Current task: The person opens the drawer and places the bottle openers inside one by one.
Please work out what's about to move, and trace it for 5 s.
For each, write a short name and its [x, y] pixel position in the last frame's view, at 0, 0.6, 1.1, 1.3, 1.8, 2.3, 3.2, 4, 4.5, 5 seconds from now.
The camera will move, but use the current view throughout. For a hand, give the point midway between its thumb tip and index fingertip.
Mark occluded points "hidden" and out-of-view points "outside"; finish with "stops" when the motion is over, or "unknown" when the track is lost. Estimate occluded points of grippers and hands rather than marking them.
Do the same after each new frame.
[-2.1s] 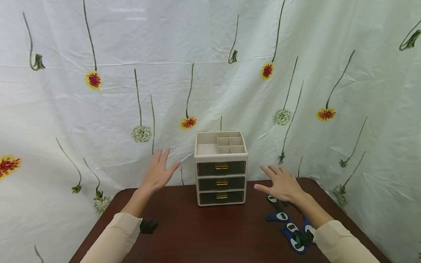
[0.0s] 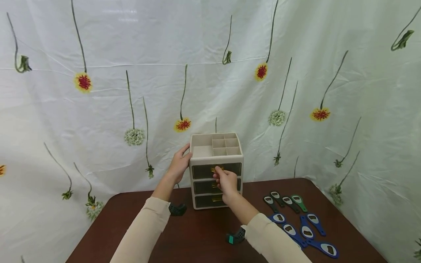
translucent dark drawer with gold handle: [216, 171] [217, 171] [217, 173] [217, 174] [217, 175] [218, 177] [217, 180] [218, 183] stops
right hand: [206, 170] [207, 171] [206, 174] [206, 175] [207, 177] [208, 180] [207, 186] [208, 190] [208, 195] [208, 197]

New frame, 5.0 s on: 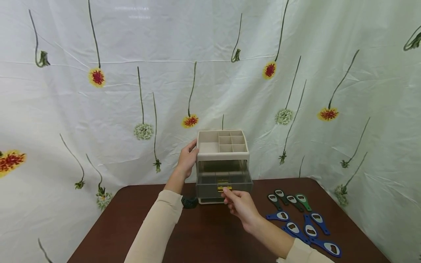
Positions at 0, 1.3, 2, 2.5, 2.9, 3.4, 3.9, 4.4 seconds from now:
blue bottle opener: hidden [294, 242] [294, 242] [294, 242] [295, 242] [291, 239] [288, 222] [283, 197]
right hand: [214, 192] [265, 204] [272, 221] [271, 229] [269, 229] [268, 228] [267, 211] [263, 188]

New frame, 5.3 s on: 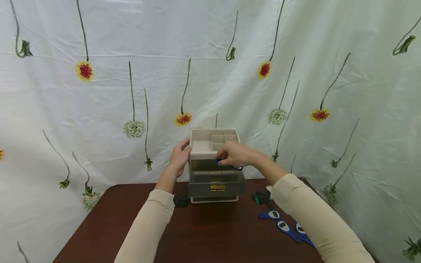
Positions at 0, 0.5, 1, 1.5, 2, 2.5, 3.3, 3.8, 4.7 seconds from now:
blue bottle opener: [228, 164] [211, 166] [209, 175] stops
right hand: [208, 162] [191, 163] [188, 163] [195, 159] [210, 160] [237, 167] [259, 194] [268, 213] [270, 226]

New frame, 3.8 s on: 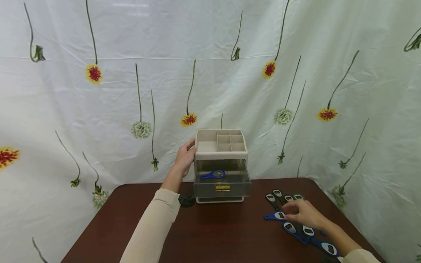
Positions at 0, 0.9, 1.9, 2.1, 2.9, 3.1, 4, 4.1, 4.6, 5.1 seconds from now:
blue bottle opener: [293, 232] [293, 232] [287, 208] [285, 201] [272, 182] [267, 176] [230, 170] [229, 171] [230, 174] [230, 174]
right hand: [274, 214] [276, 227] [272, 205] [268, 199] [255, 177] [251, 172] [215, 166] [216, 166] [221, 164] [234, 164]

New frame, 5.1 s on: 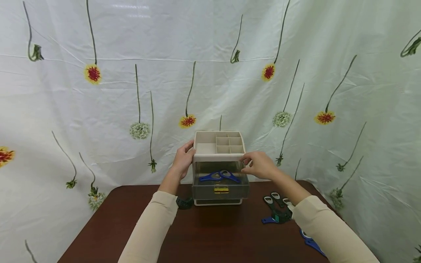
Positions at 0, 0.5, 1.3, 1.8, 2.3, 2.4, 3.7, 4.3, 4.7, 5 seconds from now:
blue bottle opener: [272, 219] [272, 219] [272, 219] [272, 219] [273, 220] [273, 220] [270, 189] [262, 166] [242, 160] [227, 163]
right hand: [233, 166] [244, 171] [257, 197] [261, 212] [262, 220] [263, 221] [260, 191] [251, 169] [232, 162] [218, 165]

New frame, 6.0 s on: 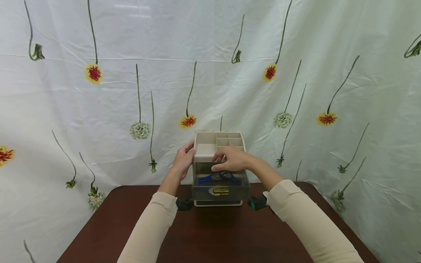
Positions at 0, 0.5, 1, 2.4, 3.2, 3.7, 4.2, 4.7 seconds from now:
blue bottle opener: [323, 251] [323, 251] [323, 251] [323, 251] [323, 251] [323, 249] [318, 233] [306, 213]
right hand: [203, 166] [215, 167] [230, 169] [282, 210] [309, 245] [310, 249] [306, 235] [292, 214]

